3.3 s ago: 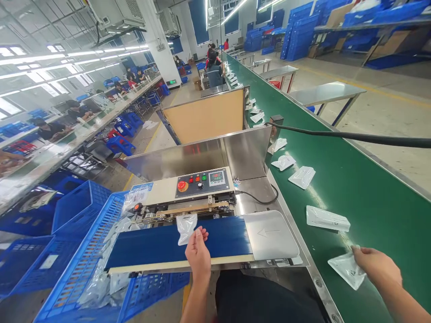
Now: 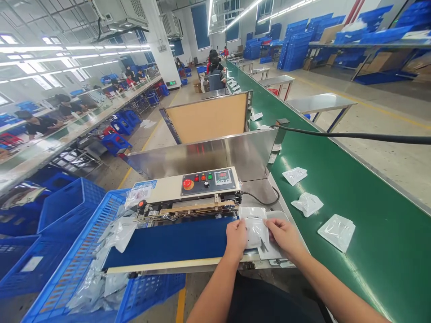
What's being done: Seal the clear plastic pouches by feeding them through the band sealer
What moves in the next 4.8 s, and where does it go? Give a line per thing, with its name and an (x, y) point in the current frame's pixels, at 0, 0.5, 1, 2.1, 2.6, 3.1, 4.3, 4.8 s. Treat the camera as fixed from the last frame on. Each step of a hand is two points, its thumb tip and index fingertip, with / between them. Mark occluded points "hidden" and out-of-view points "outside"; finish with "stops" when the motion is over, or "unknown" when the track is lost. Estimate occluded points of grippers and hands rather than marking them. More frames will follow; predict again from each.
clear plastic pouch: (256, 230) (224, 224) (191, 226) (191, 226) hidden hidden hidden hidden
clear plastic pouch: (337, 232) (337, 232) (352, 250) (254, 228) (237, 223) (203, 226) (203, 226) hidden
clear plastic pouch: (307, 204) (307, 204) (307, 204) (307, 204) (307, 204) (307, 204) (257, 229) (221, 224)
left hand: (247, 215)/(244, 231) (216, 214)/(218, 220) (198, 236)/(200, 233) (248, 221)/(251, 234) (233, 211)/(232, 222) (192, 235)/(191, 231) (247, 218)/(246, 232) (209, 218)/(210, 218)
right hand: (262, 218)/(267, 229) (249, 211)/(250, 218) (360, 245)/(359, 248) (257, 226)/(255, 227) (243, 213)/(247, 219) (326, 233)/(335, 239) (265, 218)/(269, 228) (258, 212)/(259, 219)

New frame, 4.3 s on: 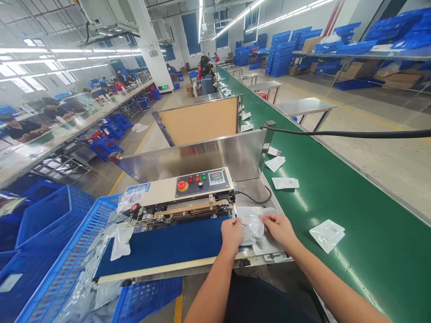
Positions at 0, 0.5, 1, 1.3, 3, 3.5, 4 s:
clear plastic pouch: (251, 225) (216, 224) (184, 229) (184, 229) hidden hidden hidden
clear plastic pouch: (327, 235) (327, 235) (338, 248) (303, 211) (174, 219) stops
clear plastic pouch: (286, 183) (286, 183) (286, 183) (286, 183) hidden (303, 218) (257, 225)
left hand: (241, 217)/(241, 230) (205, 218)/(206, 219) (199, 230)/(200, 229) (260, 227)/(256, 219) (175, 241)/(175, 240) (228, 248)/(230, 242) (250, 219)/(257, 227)
right hand: (258, 214)/(262, 225) (251, 209)/(253, 217) (340, 233)/(340, 240) (298, 218)/(300, 223) unknown

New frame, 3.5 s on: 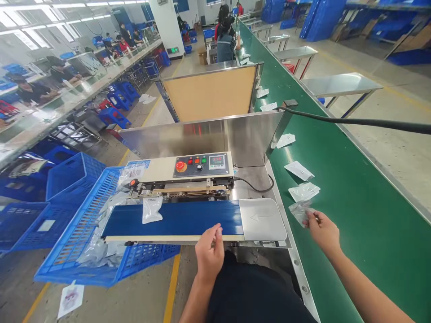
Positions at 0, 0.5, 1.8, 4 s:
clear plastic pouch: (301, 213) (250, 216) (175, 206) hidden
clear plastic pouch: (304, 192) (304, 192) (312, 219) (170, 208)
left hand: (218, 231)/(221, 226) (244, 208)/(251, 216) (189, 210)/(192, 209) (186, 208)/(188, 205)
right hand: (306, 209)/(306, 214) (254, 210)/(254, 216) (319, 207)/(319, 217) unknown

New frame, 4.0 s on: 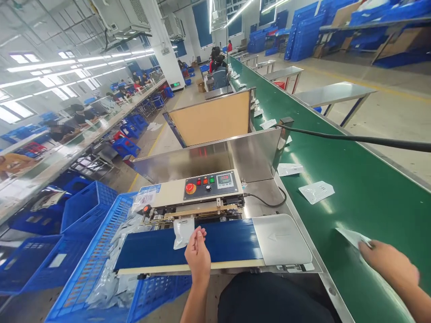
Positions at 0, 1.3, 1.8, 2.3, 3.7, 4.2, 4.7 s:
clear plastic pouch: hidden (241, 227) (205, 232) (205, 232) hidden hidden hidden
clear plastic pouch: (317, 191) (317, 191) (324, 201) (327, 206) (206, 220) stops
clear plastic pouch: (290, 169) (290, 169) (290, 169) (290, 169) (290, 169) (321, 211) (279, 229)
left hand: (200, 231)/(201, 227) (233, 215)/(237, 223) (187, 239)/(187, 236) (215, 235)/(215, 231) (204, 231)/(202, 230) (194, 243)/(195, 241) (259, 224)/(266, 230)

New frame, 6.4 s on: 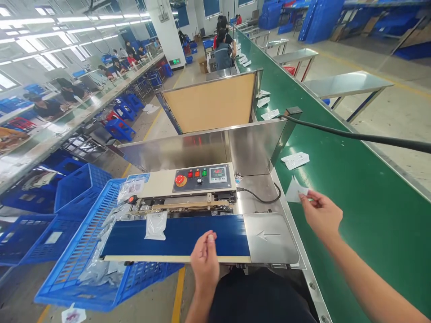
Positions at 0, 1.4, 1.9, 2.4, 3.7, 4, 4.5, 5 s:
clear plastic pouch: (296, 191) (202, 224) (202, 224) (202, 224) hidden hidden hidden hidden
clear plastic pouch: (295, 161) (295, 161) (303, 179) (305, 185) (236, 224) (217, 224) (182, 227) (182, 227)
clear plastic pouch: hidden hidden (288, 149) (288, 149) (288, 149) (288, 149) (295, 174) (292, 176)
left hand: (211, 235)/(212, 231) (186, 229)/(185, 225) (168, 268)/(168, 267) (172, 264)/(173, 265) (228, 212)/(231, 217) (208, 215)/(210, 216) (149, 261)/(148, 260) (171, 256)/(172, 256)
right hand: (300, 195)/(305, 193) (246, 212)/(248, 220) (297, 172)/(298, 176) (308, 183)/(309, 183) (246, 211)/(249, 219) (231, 211)/(233, 217) (289, 175)/(295, 173) (296, 174)/(299, 173)

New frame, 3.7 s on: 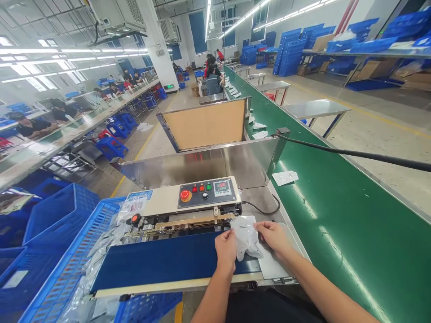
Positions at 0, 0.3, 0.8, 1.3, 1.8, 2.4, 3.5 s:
clear plastic pouch: (245, 237) (224, 240) (186, 247) (186, 247) (186, 247) hidden hidden
clear plastic pouch: (285, 178) (285, 178) (290, 185) (288, 186) (261, 231) (279, 230) (238, 239)
left hand: (235, 225)/(237, 231) (215, 230)/(216, 232) (154, 290)/(151, 289) (180, 279)/(178, 281) (255, 232)/(261, 235) (237, 233)/(237, 242) (233, 229)/(233, 244)
right hand: (252, 223)/(256, 231) (238, 224)/(239, 230) (286, 186)/(290, 184) (292, 185)/(294, 184) (266, 235)/(263, 235) (287, 221)/(292, 231) (247, 226)/(252, 234)

